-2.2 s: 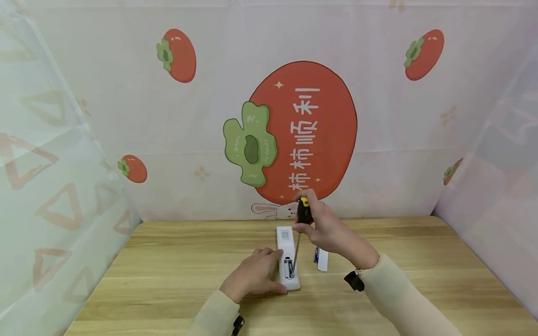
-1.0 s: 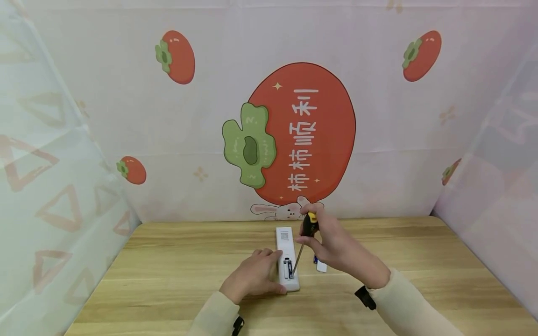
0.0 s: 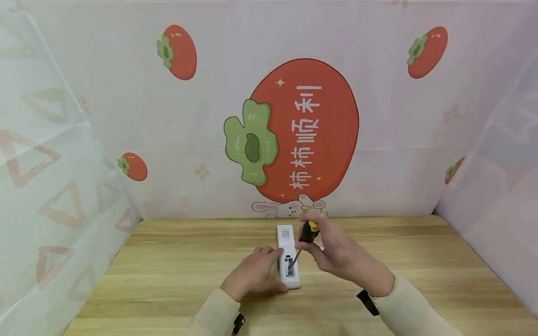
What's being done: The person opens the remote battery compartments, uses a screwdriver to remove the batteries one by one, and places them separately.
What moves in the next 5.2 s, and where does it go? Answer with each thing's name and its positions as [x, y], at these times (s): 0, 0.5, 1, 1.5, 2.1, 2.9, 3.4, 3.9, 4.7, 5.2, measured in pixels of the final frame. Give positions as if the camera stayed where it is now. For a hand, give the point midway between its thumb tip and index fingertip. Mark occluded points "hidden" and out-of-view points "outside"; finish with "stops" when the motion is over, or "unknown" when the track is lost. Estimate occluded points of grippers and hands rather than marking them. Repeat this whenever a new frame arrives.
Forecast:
black and yellow screwdriver: [303, 244] [306, 233] [307, 227] [307, 227] [303, 233] [295, 245] [294, 243] [299, 239] [299, 240] [295, 246]
right hand: [294, 237] [297, 225] [301, 215] [301, 215] [294, 222] [283, 236] [282, 235] [288, 228] [288, 231] [283, 237]

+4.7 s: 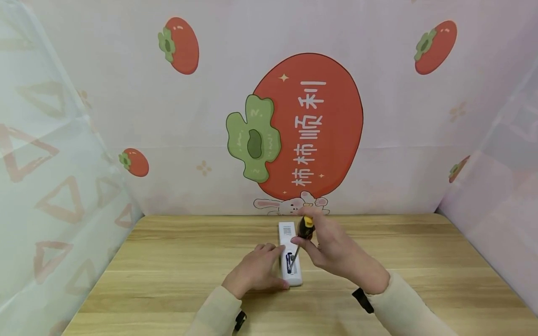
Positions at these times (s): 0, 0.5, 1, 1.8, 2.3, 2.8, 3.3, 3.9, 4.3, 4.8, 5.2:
black and yellow screwdriver: [302, 238] [297, 245] [297, 246] [298, 248] [299, 250] [299, 251] [300, 251] [300, 251] [301, 248] stops
right hand: [291, 230] [286, 236] [287, 237] [286, 242] [287, 247] [287, 247] [288, 247] [288, 246] stops

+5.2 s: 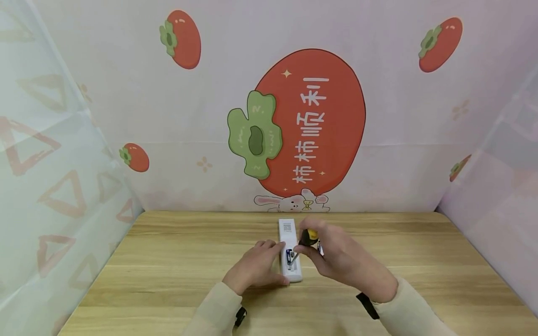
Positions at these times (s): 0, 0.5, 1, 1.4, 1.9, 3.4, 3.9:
black and yellow screwdriver: [303, 245] [298, 250] [301, 247] [298, 245] [301, 241] [351, 223] [360, 231]
blue battery: [289, 257] [289, 259] [293, 258] [291, 254] hidden [315, 250] [315, 250]
right hand: [293, 241] [287, 247] [292, 244] [287, 244] [291, 240] [346, 197] [358, 203]

